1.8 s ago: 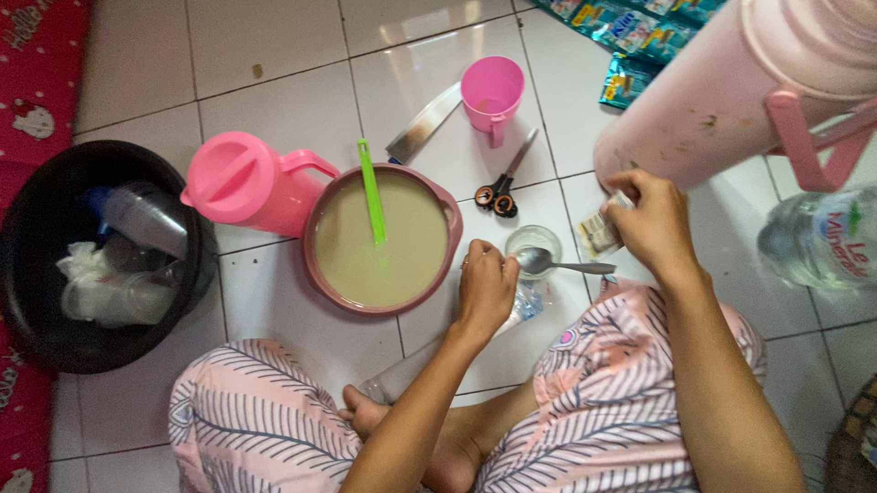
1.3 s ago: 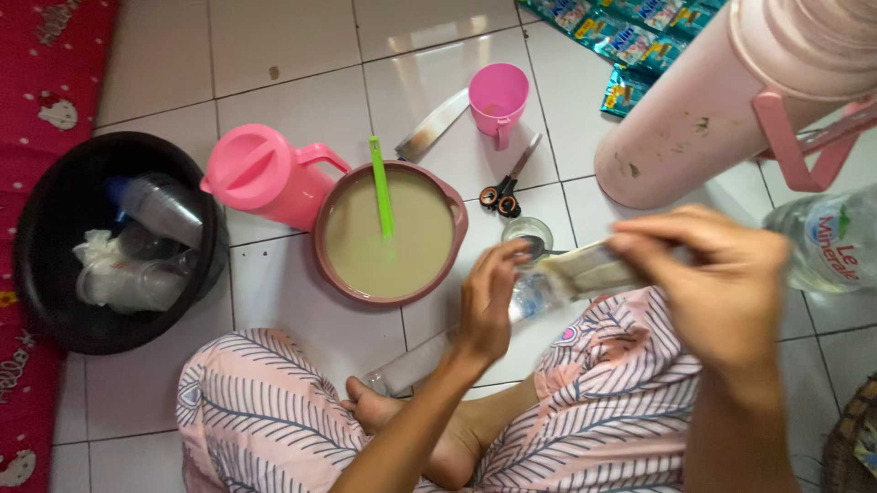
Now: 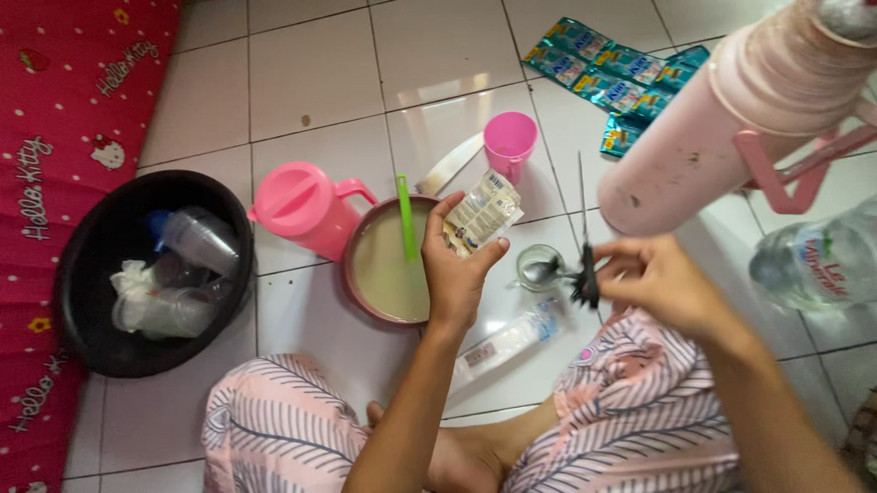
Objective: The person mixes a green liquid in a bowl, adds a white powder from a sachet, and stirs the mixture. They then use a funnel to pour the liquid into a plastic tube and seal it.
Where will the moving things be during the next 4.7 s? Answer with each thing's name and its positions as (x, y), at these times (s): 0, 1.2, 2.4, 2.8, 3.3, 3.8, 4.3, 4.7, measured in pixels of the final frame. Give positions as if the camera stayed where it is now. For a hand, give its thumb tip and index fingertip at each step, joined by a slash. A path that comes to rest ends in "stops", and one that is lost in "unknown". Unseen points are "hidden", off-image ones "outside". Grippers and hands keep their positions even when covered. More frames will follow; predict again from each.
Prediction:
small powder sachet: (481, 214) (586, 209) (540, 253) (538, 258) (543, 260) (543, 258) (549, 254) (540, 249)
black and orange scissors: (585, 249) (642, 232) (618, 248) (639, 256) stops
black beaded hair tie: (582, 289) (663, 248) stops
left hand: (506, 243)/(465, 196) (580, 220)/(573, 187) (533, 259)/(536, 253) (530, 262)/(534, 251) (530, 264)/(537, 252) (543, 268)/(543, 245) (544, 258)/(546, 253) (539, 255)/(538, 241)
right hand: (596, 290)/(583, 264) (642, 261)/(625, 254) (587, 255)/(585, 234) (564, 253)/(557, 247) (569, 262)/(560, 253) (565, 263)/(556, 257) (563, 260)/(556, 252) (631, 224)/(635, 215)

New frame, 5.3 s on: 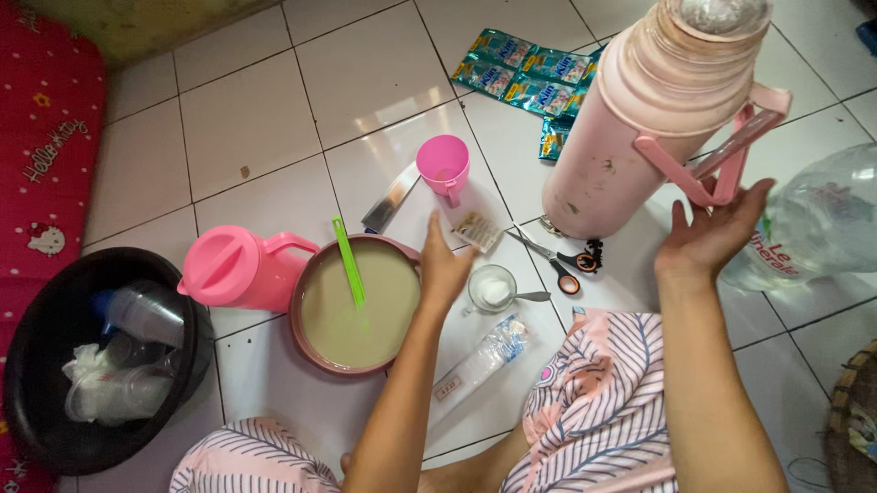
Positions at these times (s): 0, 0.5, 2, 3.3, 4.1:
pale pink thermos: (647, 130) (639, 140) (640, 159) (614, 186) (610, 192)
plastic-wrapped thermos stopper: (718, 12) (718, 12) (462, 217) (411, 225) (423, 233)
small clear glass cup: (491, 289) (490, 270) (470, 255) stops
left hand: (479, 249)/(439, 206) (487, 294)/(476, 226) (434, 193)/(447, 214) (394, 224)/(397, 231) (412, 232)/(408, 231)
right hand: (774, 189)/(734, 162) (798, 142)/(745, 145) (683, 88)/(678, 105) (582, 167)/(597, 181) (584, 166)/(601, 186)

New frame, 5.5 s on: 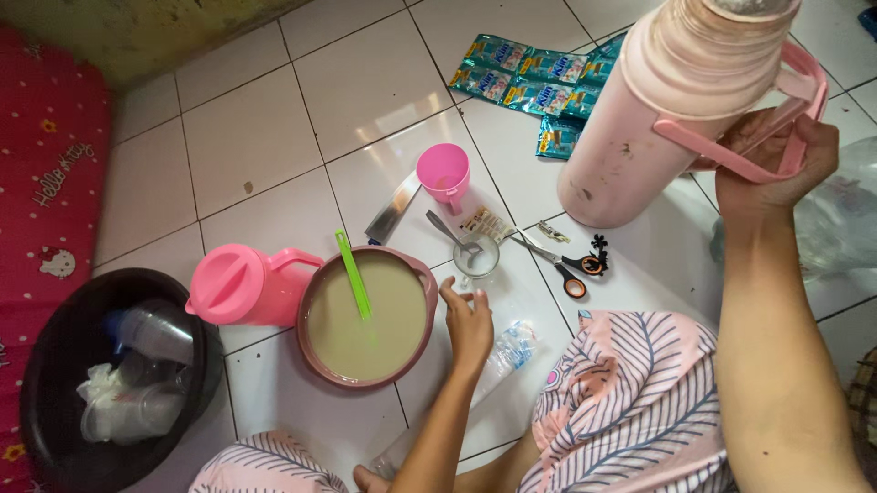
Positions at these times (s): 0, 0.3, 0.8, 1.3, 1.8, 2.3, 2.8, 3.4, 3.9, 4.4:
small clear glass cup: (476, 257) (475, 256) (499, 275) (394, 305) (346, 320) (326, 320) (342, 337) (335, 327) (333, 324) (339, 319)
metal spoon: (451, 234) (451, 234) (451, 234) (354, 283) (309, 367) (308, 376) (313, 379) (355, 319) (368, 314) (333, 339)
left hand: (479, 291)/(453, 278) (470, 279)/(479, 284) (483, 302)/(494, 309) (383, 329)/(394, 335) (324, 343)/(338, 351) (311, 351)/(325, 357) (318, 349)/(333, 364) (320, 350)/(327, 357) (322, 345)/(326, 349) (325, 345)/(328, 345)
right hand: (809, 125)/(771, 140) (792, 147)/(728, 122) (525, 248)/(528, 217) (373, 314)/(353, 246) (358, 363)/(331, 354) (342, 371)/(338, 360) (347, 375)/(343, 360) (371, 306)/(372, 298) (392, 293)/(392, 291) (365, 334)/(362, 325)

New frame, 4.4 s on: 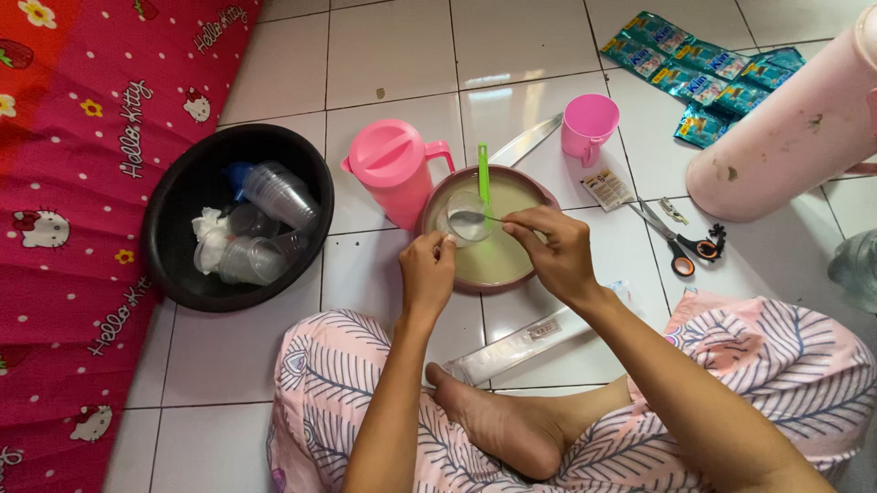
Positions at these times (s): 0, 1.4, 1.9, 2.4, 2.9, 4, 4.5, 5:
small clear glass cup: (469, 218) (471, 219) (476, 217) (477, 216) (481, 214) (490, 212) stops
metal spoon: (488, 219) (489, 223) (493, 230) (490, 233) (511, 221) (520, 212) (517, 221) (506, 229)
left hand: (450, 237)/(448, 240) (456, 237)/(452, 244) (456, 234)/(454, 243) (461, 230)/(455, 237) (463, 226)/(457, 234) (470, 225)/(463, 235) (475, 226)/(469, 234) (470, 231)/(468, 240)
right hand: (510, 228)/(508, 220) (510, 246)/(500, 232) (506, 250)/(503, 237) (505, 249)/(505, 239) (534, 249)/(530, 233) (543, 238)/(544, 225) (538, 247)/(536, 233) (531, 259)/(520, 242)

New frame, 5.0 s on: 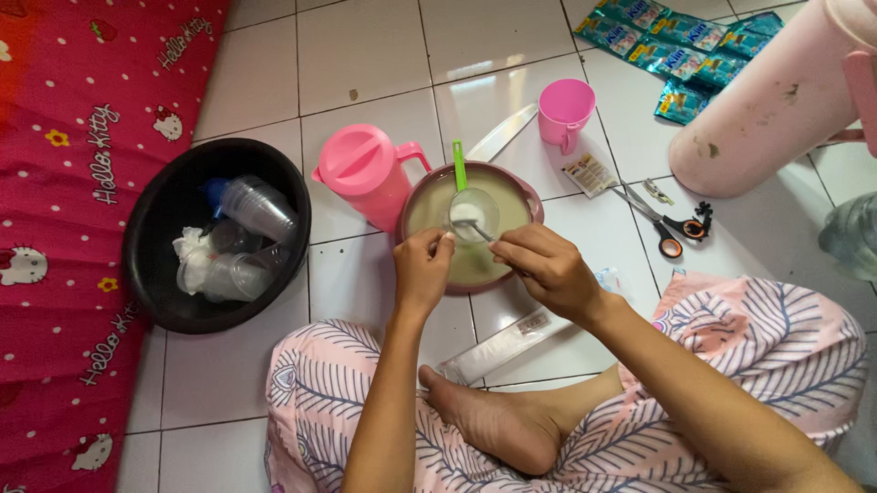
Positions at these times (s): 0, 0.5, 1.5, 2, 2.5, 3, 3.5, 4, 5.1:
small clear glass cup: (471, 218) (469, 219) (441, 227) (441, 224) (440, 207) (440, 224) (440, 211) (446, 214) (446, 203)
metal spoon: (481, 233) (477, 234) (517, 232) (511, 245) (511, 226) (513, 244) (491, 218) (467, 225) (463, 219)
left hand: (449, 235)/(448, 244) (448, 236)/(445, 247) (435, 244)/(432, 245) (446, 248)/(440, 248) (440, 240)/(433, 236) (443, 250)/(438, 246) (424, 233)/(419, 226) (423, 232)/(421, 226) (424, 227)/(426, 220)
right hand: (509, 261)/(495, 246) (506, 266)/(489, 247) (540, 241)/(539, 231) (537, 240)/(533, 241) (530, 244)/(531, 232) (538, 242)/(537, 240) (517, 250)/(516, 237) (489, 249)/(478, 241) (488, 250)/(473, 237)

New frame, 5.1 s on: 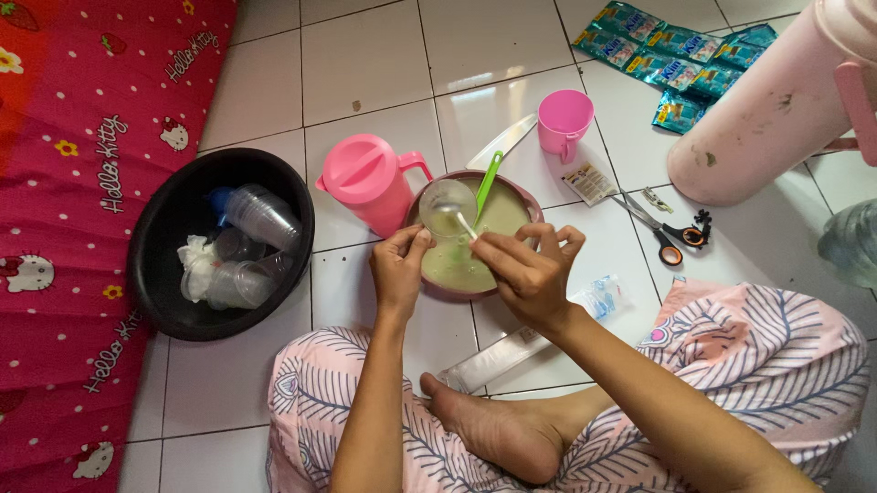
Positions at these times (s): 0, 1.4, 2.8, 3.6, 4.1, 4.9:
metal spoon: (463, 223) (470, 218) (456, 233) (469, 229) (475, 220) (510, 248)
left hand: (425, 232)/(427, 225) (422, 230)/(426, 223) (424, 231)/(422, 227) (437, 233)/(431, 230) (437, 232)/(432, 228) (444, 251)/(439, 245)
right hand: (488, 254)/(473, 241) (492, 250)/(482, 235) (484, 269)/(472, 256) (496, 265)/(487, 249) (505, 247)/(493, 235) (528, 260)/(531, 254)

